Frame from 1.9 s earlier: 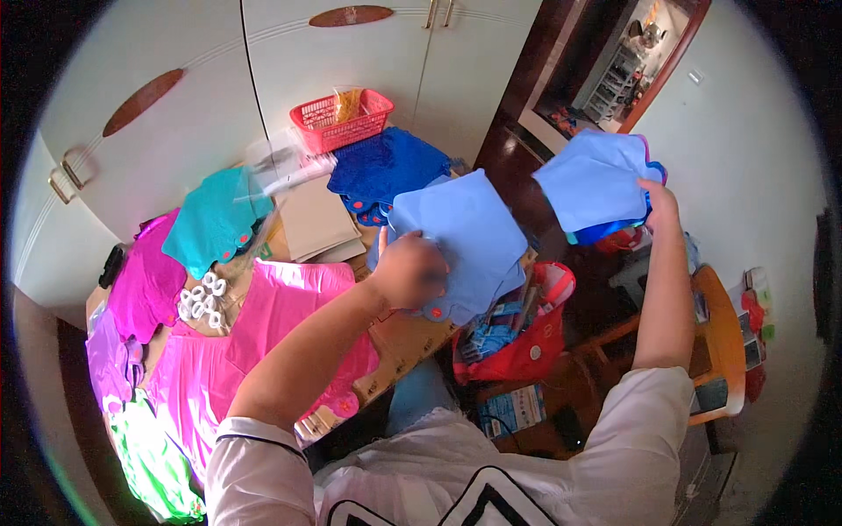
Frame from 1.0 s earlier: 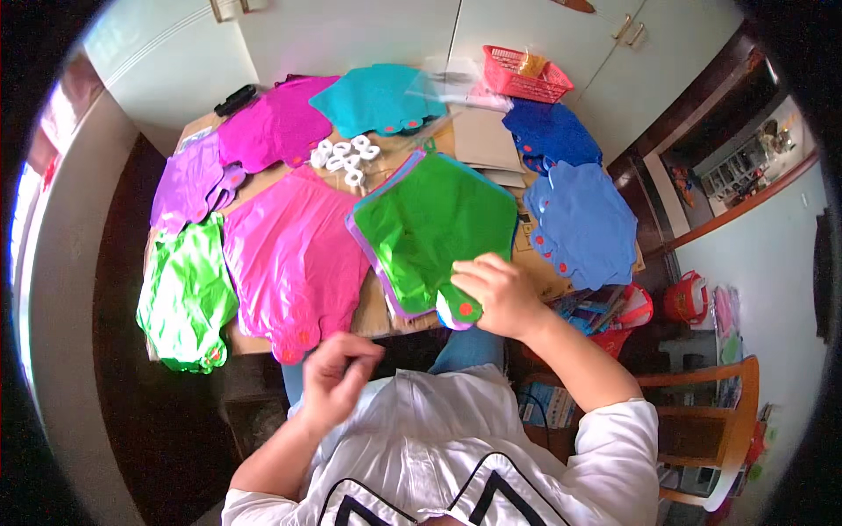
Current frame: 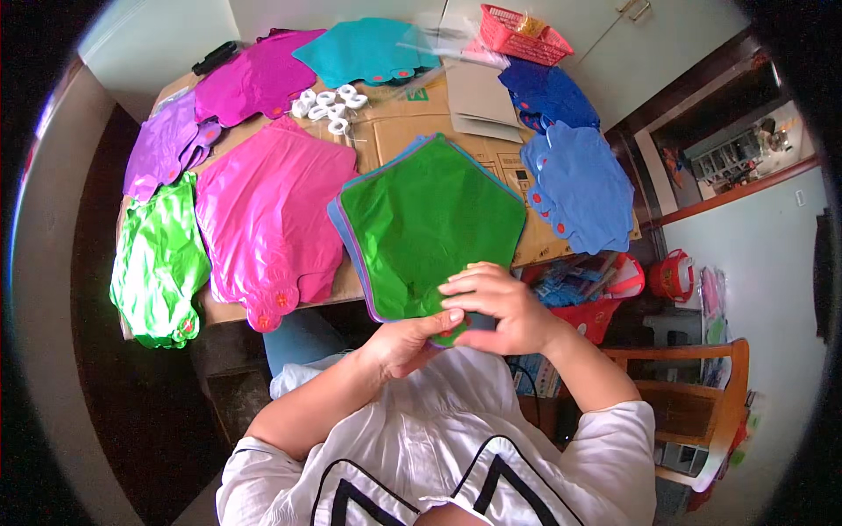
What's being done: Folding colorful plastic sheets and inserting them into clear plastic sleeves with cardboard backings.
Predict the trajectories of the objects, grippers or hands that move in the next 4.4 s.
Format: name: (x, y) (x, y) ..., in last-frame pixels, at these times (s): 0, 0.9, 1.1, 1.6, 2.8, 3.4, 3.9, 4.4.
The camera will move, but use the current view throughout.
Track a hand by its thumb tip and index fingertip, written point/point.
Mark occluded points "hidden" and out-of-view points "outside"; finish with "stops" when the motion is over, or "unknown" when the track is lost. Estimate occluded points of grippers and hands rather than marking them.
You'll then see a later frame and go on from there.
stack of colorful foil balloon sheets: (429, 230) (460, 260) (473, 262) (453, 249) (462, 247) (451, 240) (453, 229) (472, 229)
left hand: (454, 312)/(462, 300) (455, 345)/(456, 348) (469, 351)/(470, 358) (457, 331)/(466, 335) (455, 325)/(463, 324) (460, 313)/(462, 323) (465, 298)/(468, 312) (469, 298)/(473, 315)
right hand: (462, 340)/(451, 307) (536, 221)/(523, 211) (490, 162)/(488, 170) (455, 154)/(462, 157) (490, 175)/(479, 166) (471, 159)/(460, 149) (463, 138)/(454, 132) (444, 164)/(418, 140)

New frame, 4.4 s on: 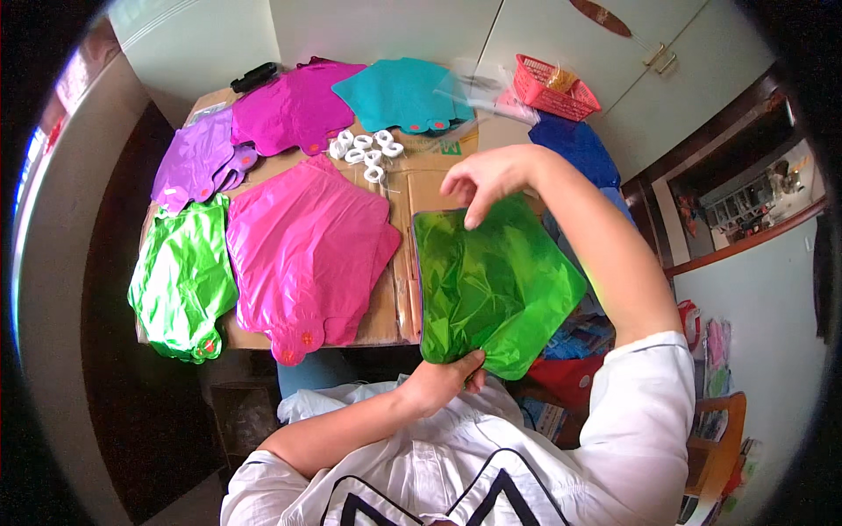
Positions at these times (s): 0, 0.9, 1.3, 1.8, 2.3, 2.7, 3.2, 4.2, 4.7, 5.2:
stack of colorful foil balloon sheets: (491, 287) (477, 288) (488, 282) (478, 277) (477, 279) (476, 281) (479, 280) (458, 270) stops
left hand: (482, 351)/(484, 367) (472, 340)/(473, 353) (467, 343)/(467, 353) (469, 342)/(470, 353) (451, 395)/(450, 394) (433, 295)/(439, 243) (439, 312)/(444, 234) (434, 307)/(460, 231) (441, 325)/(459, 249) (438, 337)/(458, 249)
right hand: (471, 222)/(448, 194) (477, 263)/(472, 261) (497, 257)/(492, 255) (471, 249)/(466, 246) (473, 254)/(466, 252) (472, 257)/(473, 251) (526, 314)/(506, 332) (426, 298)/(457, 251) (491, 260)/(489, 223) (513, 293)/(515, 285)

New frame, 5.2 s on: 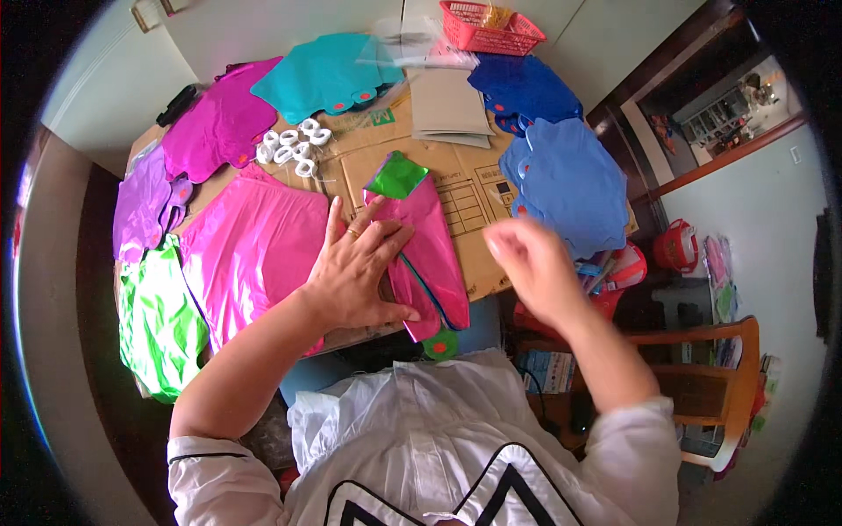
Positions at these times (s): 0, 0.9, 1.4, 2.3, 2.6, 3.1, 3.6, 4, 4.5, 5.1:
stack of colorful foil balloon sheets: (418, 250) (430, 253) (423, 259) (459, 359) (428, 324) (435, 322) (447, 361) (447, 349) (448, 288) (560, 178)
left hand: (413, 319)/(412, 223) (419, 273)/(427, 275) (434, 291)/(428, 272) (424, 340)/(451, 287) (422, 323)/(437, 301) (421, 328)/(420, 327) (401, 319)/(424, 325) (396, 314)/(421, 309) (410, 301)/(421, 295) (424, 127)/(432, 118)
right hand: (480, 259)/(484, 248) (450, 260)/(443, 251) (451, 292)/(442, 299) (506, 301)/(488, 322) (491, 316)/(516, 231) (463, 325)/(459, 333) (490, 328)/(463, 317) (473, 329)/(458, 292) (471, 312)/(457, 306) (565, 199)/(560, 197)

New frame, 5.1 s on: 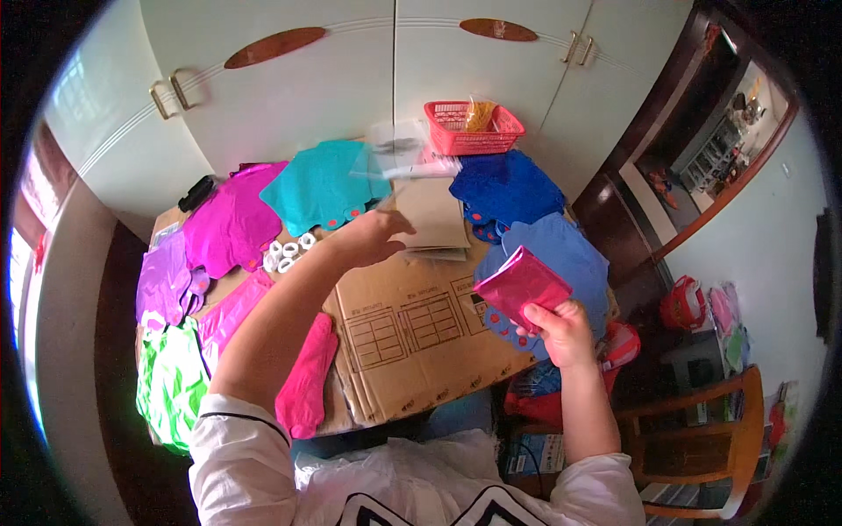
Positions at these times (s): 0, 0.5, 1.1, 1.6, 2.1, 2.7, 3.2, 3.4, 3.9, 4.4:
stack of colorful foil balloon sheets: (522, 288) (536, 305) (536, 320) (530, 318) (519, 307) (402, 407) (382, 393) (388, 396) (403, 403) (407, 402)
cardboard backing card: (430, 213) (432, 214) (431, 212) (430, 209) (401, 358) (389, 378) (388, 368) (393, 376) (393, 389) (399, 382)
left hand: (404, 243)/(412, 233) (410, 249)/(416, 242) (403, 243)/(410, 230) (407, 236)/(416, 230) (386, 400)/(394, 392) (400, 433)/(403, 423) (395, 418)/(400, 417) (396, 416)/(402, 412) (402, 420)/(405, 416) (405, 422)/(409, 417)
right hand: (527, 307)/(523, 306) (542, 323)/(537, 322) (542, 337)/(537, 333) (537, 335)/(531, 331) (524, 331)/(514, 321) (414, 416)/(411, 412) (404, 428)/(385, 405) (396, 442)/(355, 398) (390, 385)/(370, 382) (397, 376)/(389, 375)

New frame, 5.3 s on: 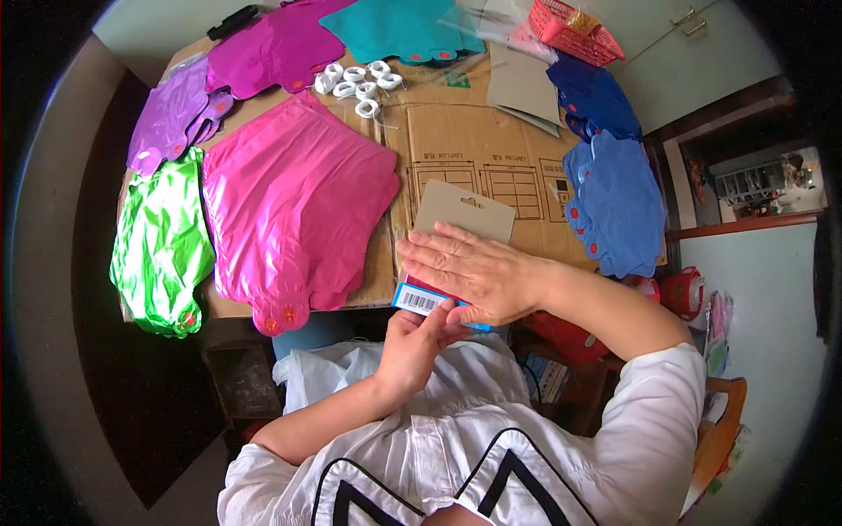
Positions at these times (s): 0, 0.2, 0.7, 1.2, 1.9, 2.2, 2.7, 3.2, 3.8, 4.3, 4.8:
stack of colorful foil balloon sheets: (434, 285) (418, 282) (435, 280) (450, 278) (459, 290) (454, 308) (449, 302) (445, 295) (444, 289) (452, 297) (438, 353)
cardboard backing card: (455, 250) (457, 247) (455, 243) (454, 255) (464, 261) (459, 271) (452, 271) (449, 270) (452, 265) (463, 269) (453, 327)
white ribbon roll: (367, 109) (367, 109) (367, 109) (367, 109) (475, 183) hidden hidden hidden hidden hidden hidden
clear plastic sleeve: hidden hidden hidden hidden hidden hidden hidden hidden (493, 14) (505, 26) (486, 185)
left hand: (443, 301)/(458, 303) (442, 302)/(458, 300) (429, 295)/(456, 296) (443, 301)/(460, 302) (442, 317)/(462, 315) (438, 325)/(459, 323) (434, 324)/(448, 325) (435, 321)/(441, 327) (436, 311)/(442, 320) (436, 317)/(438, 325) (422, 371)/(425, 378)
right hand: (449, 324)/(408, 260) (449, 328)/(408, 266) (448, 326)/(408, 272) (444, 286)/(403, 228) (493, 202)/(494, 199) (480, 311)/(475, 307) (468, 297)/(460, 304) (454, 289)/(458, 273) (475, 211)/(488, 184) (491, 38)/(500, 42) (477, 220)/(495, 217)

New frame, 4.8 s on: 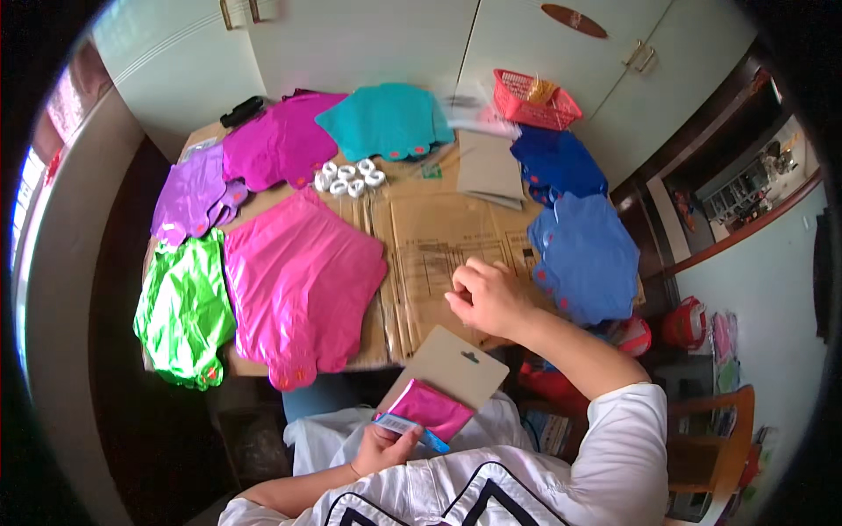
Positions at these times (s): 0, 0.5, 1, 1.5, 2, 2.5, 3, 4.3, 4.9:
stack of colorful foil balloon sheets: (430, 409) (427, 375) (483, 385) (463, 382) (462, 381) (467, 376) (462, 384) (446, 361) (446, 366)
cardboard backing card: (442, 387) (430, 353) (475, 367) (448, 366) (449, 366) (462, 357) (458, 365) (445, 346) (432, 347)
clear plastic sleeve: (454, 263) (437, 278) (437, 278) (443, 284) (454, 287) (461, 290) (461, 300) (447, 325) (432, 333)
left hand: (417, 426)/(420, 432) (423, 394)/(432, 391) (414, 412)/(416, 398) (404, 300)/(405, 293) (419, 315)/(419, 306) (416, 325)/(426, 312) (416, 320)/(428, 305) (407, 344)/(427, 327) (430, 355)/(435, 340)
right hand: (452, 292)/(467, 288) (450, 390)/(439, 390) (496, 393)/(486, 381) (486, 382)/(489, 385) (486, 381)/(489, 384) (486, 378)/(485, 383) (479, 388)/(475, 390) (459, 369)/(458, 365) (445, 377)/(451, 374)

